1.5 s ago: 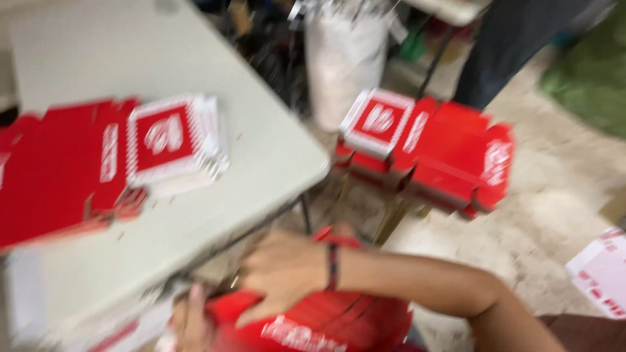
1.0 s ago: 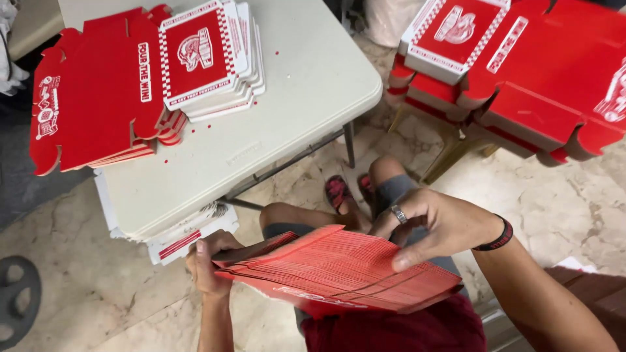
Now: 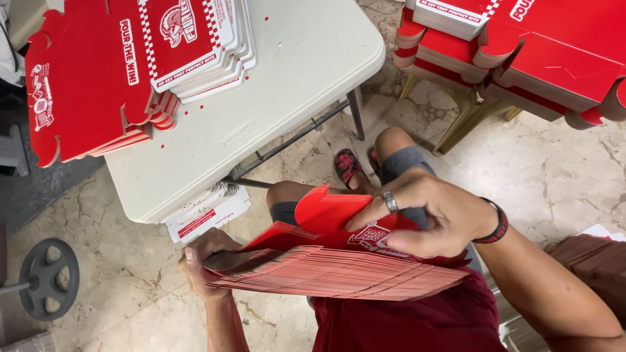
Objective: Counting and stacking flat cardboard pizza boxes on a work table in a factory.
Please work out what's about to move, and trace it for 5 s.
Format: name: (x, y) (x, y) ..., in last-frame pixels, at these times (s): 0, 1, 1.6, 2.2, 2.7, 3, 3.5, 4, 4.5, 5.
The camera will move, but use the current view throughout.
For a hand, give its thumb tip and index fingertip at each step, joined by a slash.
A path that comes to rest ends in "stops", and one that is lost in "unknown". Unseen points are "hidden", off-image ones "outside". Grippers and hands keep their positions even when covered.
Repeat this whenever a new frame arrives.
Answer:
stack of flat red pizza boxes: (328, 256) (326, 251) (329, 248) (328, 245) (328, 244) (327, 244) (327, 246) (325, 243) stops
left hand: (195, 248)/(239, 253) (200, 248)/(242, 247) (196, 243)/(241, 247) (196, 241)/(241, 245) (197, 240)/(241, 245) (200, 238)/(238, 255) (206, 236)/(235, 256) (206, 236)/(243, 250) (210, 236)/(239, 254) (222, 233)/(226, 255)
right hand: (387, 236)/(351, 232) (383, 223)/(344, 230) (383, 269)/(345, 218) (382, 260)/(345, 218) (383, 253)/(345, 215) (374, 212)/(342, 202) (377, 257)/(342, 218) (374, 232)/(344, 217) (370, 245)/(343, 208) (368, 259)/(338, 209)

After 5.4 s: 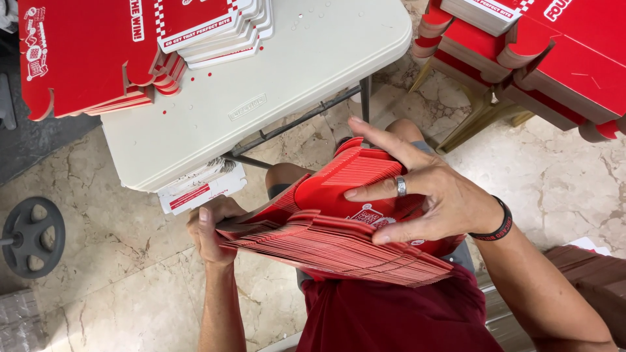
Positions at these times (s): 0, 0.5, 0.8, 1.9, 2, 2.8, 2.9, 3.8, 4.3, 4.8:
left hand: (211, 209)/(242, 229) (219, 206)/(239, 231) (212, 208)/(242, 229) (229, 205)/(235, 231) (239, 204)/(236, 229) (240, 204)/(239, 226) (227, 203)/(257, 221) stops
right hand: (373, 233)/(352, 192) (366, 258)/(339, 194) (366, 243)/(340, 195) (358, 207)/(330, 200) (362, 211)/(328, 200) (361, 227)/(342, 189) (362, 227)/(343, 187) (358, 256)/(329, 199) (348, 215)/(332, 197) (353, 254)/(326, 206)

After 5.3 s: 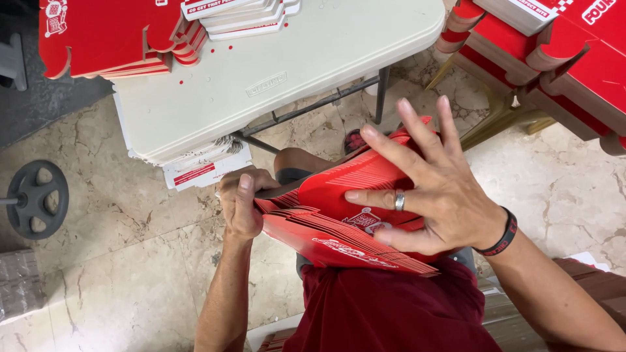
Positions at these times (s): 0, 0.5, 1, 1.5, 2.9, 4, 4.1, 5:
stack of flat red pizza boxes: (347, 207) (346, 209) (342, 210) (341, 208) (343, 183) (341, 167) (343, 168) (355, 216)
single flat red pizza box: hidden hidden hidden hidden (389, 219) outside outside outside
left hand: (248, 177)/(278, 199) (250, 176)/(281, 196) (251, 174)/(283, 194) (255, 172)/(287, 190) (356, 216)/(362, 200) (75, 43)/(44, 78) (55, 64)/(15, 101) (255, 221)/(264, 200)
right hand: (373, 230)/(343, 192) (364, 236)/(345, 194) (369, 204)/(336, 195) (357, 231)/(342, 192) (397, 164)/(433, 135) (403, 141)/(417, 125) (405, 142)/(425, 123) (486, 259)/(466, 228)

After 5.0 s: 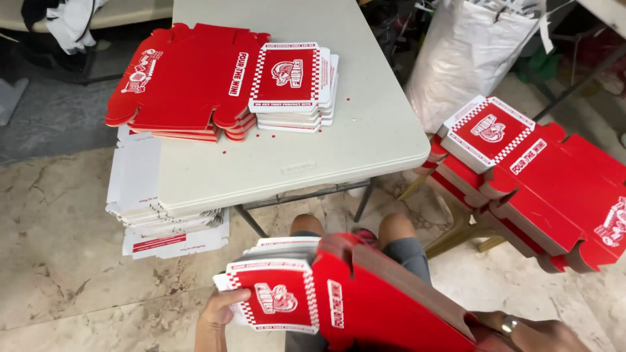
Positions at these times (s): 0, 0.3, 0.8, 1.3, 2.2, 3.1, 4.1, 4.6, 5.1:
stack of flat red pizza boxes: (357, 298) (359, 308) (350, 286) (287, 88) (301, 101) (300, 91) (423, 63) (391, 184) (348, 221)
left hand: (247, 295)/(257, 275) (235, 339)/(240, 301) (221, 308)/(206, 291) (154, 141)/(129, 117) (165, 120)/(133, 101) (187, 116)/(161, 105) (328, 196)/(323, 179) (297, 216)/(303, 214) (260, 257)/(257, 252)
right hand: (484, 346)/(463, 315) outside/(496, 315) (519, 295)/(491, 250) (419, 34)/(406, 14) (291, 70)/outside (201, 103)/(197, 60) outside (474, 188)/(484, 181) (494, 194)/(463, 200)

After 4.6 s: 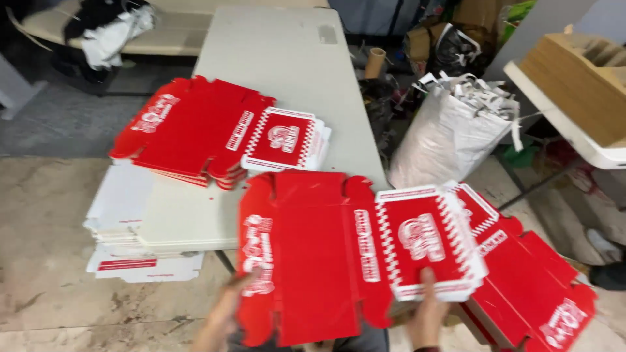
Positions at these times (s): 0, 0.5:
stack of flat red pizza boxes: (352, 252) (307, 281)
left hand: (259, 269)/(267, 266) (215, 306)/(215, 298)
right hand: (424, 269)/(436, 262) (443, 277)/(418, 275)

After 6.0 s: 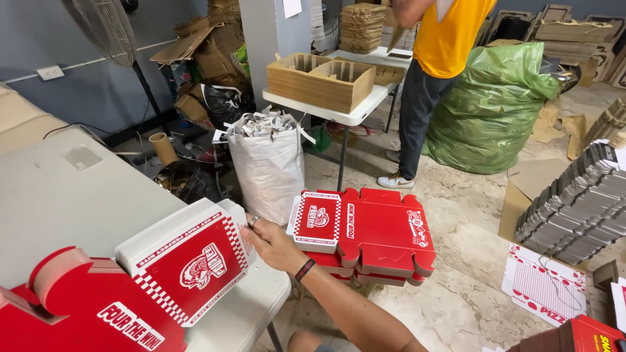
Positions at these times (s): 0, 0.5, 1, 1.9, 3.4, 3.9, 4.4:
stack of flat red pizza boxes: (117, 308) (136, 313) (327, 213) (353, 229) (354, 221) stops
right hand: (241, 229)/(227, 220) (270, 234)/(259, 222) (442, 183)/(441, 185) (427, 221)/(436, 228) (378, 186)/(383, 179) (359, 174)/(368, 189) (357, 180)/(372, 192)

